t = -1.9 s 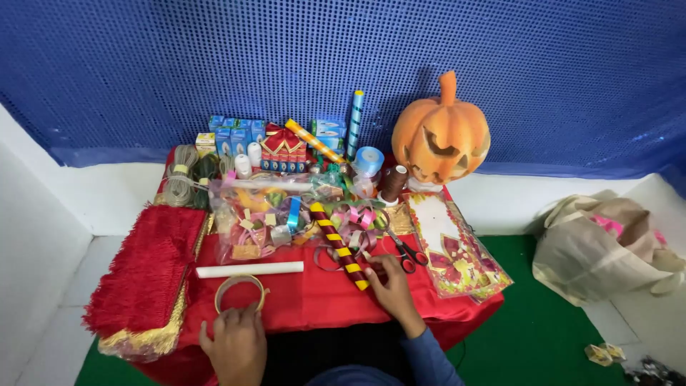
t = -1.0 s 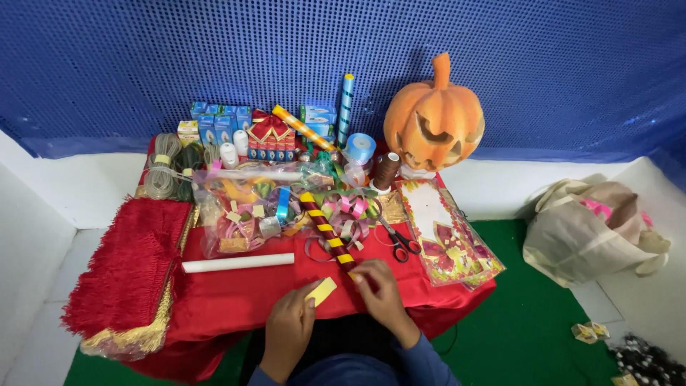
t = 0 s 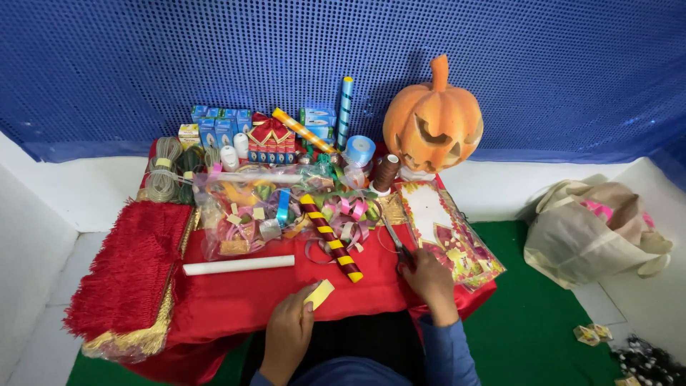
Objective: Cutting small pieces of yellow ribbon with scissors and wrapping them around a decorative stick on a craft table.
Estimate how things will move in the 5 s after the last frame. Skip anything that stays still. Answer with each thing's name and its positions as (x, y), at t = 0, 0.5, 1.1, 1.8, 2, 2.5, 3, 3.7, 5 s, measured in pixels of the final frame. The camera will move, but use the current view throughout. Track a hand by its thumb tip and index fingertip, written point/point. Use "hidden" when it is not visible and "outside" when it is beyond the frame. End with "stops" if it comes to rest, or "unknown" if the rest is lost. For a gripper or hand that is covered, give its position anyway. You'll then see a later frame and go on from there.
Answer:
black-handled scissors: (401, 250) (409, 280) (405, 296) (375, 281) (371, 280) (373, 278) (379, 276) (381, 314) (362, 316)
left hand: (308, 303)/(314, 285) (308, 303)/(315, 285) (313, 304)/(319, 283) (330, 308)/(335, 295) (332, 308)/(336, 296) (336, 300)/(339, 293) (336, 299)/(335, 286) (328, 288)/(328, 278) (330, 294)/(330, 282)
right hand: (401, 265)/(412, 261) (415, 307)/(427, 293) (415, 323)/(419, 308) (347, 303)/(358, 289) (346, 300)/(358, 286) (353, 301)/(364, 284) (356, 299)/(367, 282) (379, 349)/(381, 319) (363, 344)/(357, 332)

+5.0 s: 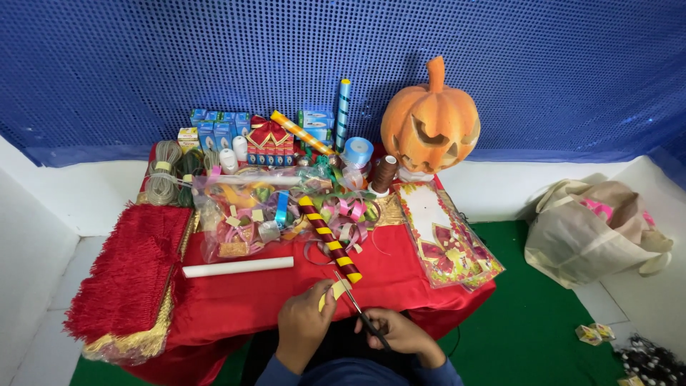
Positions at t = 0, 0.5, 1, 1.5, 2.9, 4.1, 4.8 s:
roll of yellow tape: (320, 299) (320, 299) (321, 299) (320, 299) (322, 333) (323, 333) (348, 356)
black-handled scissors: (361, 315) (361, 315) (361, 314) (363, 314) (352, 314) (373, 302) (376, 306)
small piece of yellow tape: hidden hidden hidden hidden (329, 299) (325, 307) (357, 325)
left hand: (329, 294)/(330, 282) (329, 295)/(329, 283) (329, 294)/(329, 282) (329, 295)/(330, 282) (319, 316)/(319, 284) (321, 313)/(314, 308) (355, 330)/(348, 323)
right hand: (362, 343)/(357, 331) (363, 342)/(358, 333) (365, 342)/(357, 333) (378, 344)/(360, 336) (373, 330)/(361, 305) (365, 316)/(372, 297) (362, 322)/(365, 322)

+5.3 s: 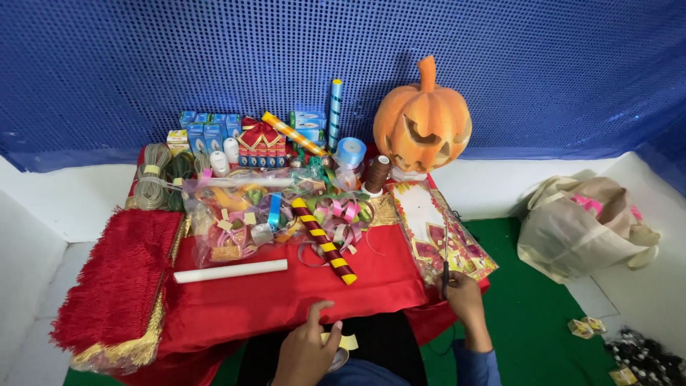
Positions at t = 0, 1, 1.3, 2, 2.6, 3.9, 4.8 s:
roll of yellow tape: (333, 351) (319, 310) (319, 304) (323, 313) (322, 312) (322, 311) (322, 341)
black-handled scissors: (446, 266) (436, 275) (389, 301) (362, 335) (359, 330) (360, 329) (359, 318)
left hand: (338, 327)/(330, 306) (325, 301)/(320, 286) (322, 294)/(318, 281) (329, 304)/(330, 293) (326, 303)/(330, 291) (326, 303)/(329, 290) (328, 314)/(322, 306)
right hand: (436, 279)/(435, 281) (420, 285)/(424, 282) (380, 327)/(382, 317) (364, 369)/(362, 354) (358, 365)/(362, 354) (359, 359)/(362, 352) (363, 332)/(373, 313)

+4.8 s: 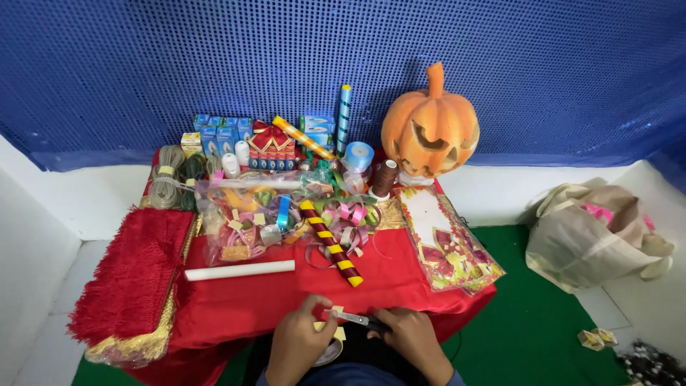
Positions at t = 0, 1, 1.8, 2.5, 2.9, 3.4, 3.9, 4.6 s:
roll of yellow tape: (327, 342) (354, 354) (349, 349) (344, 348) (332, 328) (333, 319) stops
black-handled scissors: (363, 321) (384, 307) (430, 266) (433, 261) (444, 257) (371, 295) (362, 295) (376, 296)
small piece of yellow tape: (337, 309) (358, 325) hidden hidden hidden hidden hidden hidden
left hand: (333, 316)/(327, 308) (361, 327)/(356, 324) (354, 321)/(352, 309) (347, 321)/(346, 306) (320, 324)/(331, 293) (329, 326)/(334, 301) (329, 328)/(335, 303) (341, 326)/(346, 301)
right hand: (368, 334)/(378, 316) (362, 326)/(369, 315) (421, 280)/(428, 277) (434, 275)/(440, 272) (436, 271)/(442, 267) (355, 315)/(357, 311) (347, 318)/(350, 318) (357, 319)/(359, 319)

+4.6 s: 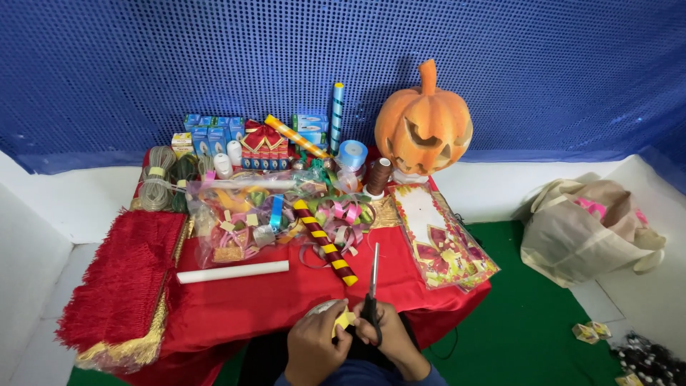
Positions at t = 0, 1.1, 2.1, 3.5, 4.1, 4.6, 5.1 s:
roll of yellow tape: (330, 316) (331, 314) (328, 304) (328, 305) (328, 305) (310, 302) (279, 290)
black-handled scissors: (372, 296) (386, 300) (378, 332) (368, 324) (368, 323) (384, 305) (379, 305)
left hand: (337, 327)/(342, 302) (344, 318)/(346, 313) (339, 298)/(335, 292) (340, 299)/(338, 291) (339, 299)/(337, 291) (317, 300)/(318, 291) (314, 310)/(305, 285)
right hand: (354, 319)/(355, 320) (364, 316)/(367, 318) (381, 369)/(374, 348) (370, 354)/(365, 348) (365, 352)/(368, 347) (375, 333)/(379, 327) (373, 327)/(382, 306)

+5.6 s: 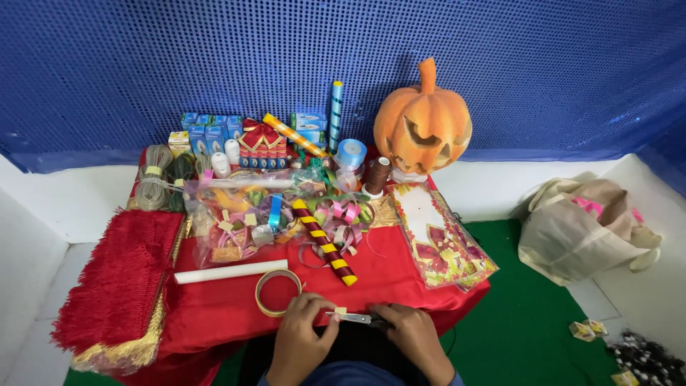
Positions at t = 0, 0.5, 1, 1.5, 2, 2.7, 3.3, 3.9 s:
black-handled scissors: (368, 320) (362, 327) (402, 289) (395, 284) (388, 285) stops
small piece of yellow tape: (341, 311) (331, 305) (331, 290) (328, 286) (338, 290) (364, 315) (455, 277) (460, 272)
left hand: (336, 316)/(333, 309) (323, 305)/(324, 304) (325, 304)/(324, 293) (326, 306)/(323, 290) (335, 312)/(332, 294) (358, 334)/(359, 317) stops
right hand: (385, 325)/(371, 304) (379, 339)/(369, 321) (395, 319)/(409, 289) (394, 313)/(411, 287) (397, 319)/(410, 284) (369, 311)/(371, 314) (450, 276)/(450, 283) (456, 278)/(455, 273)

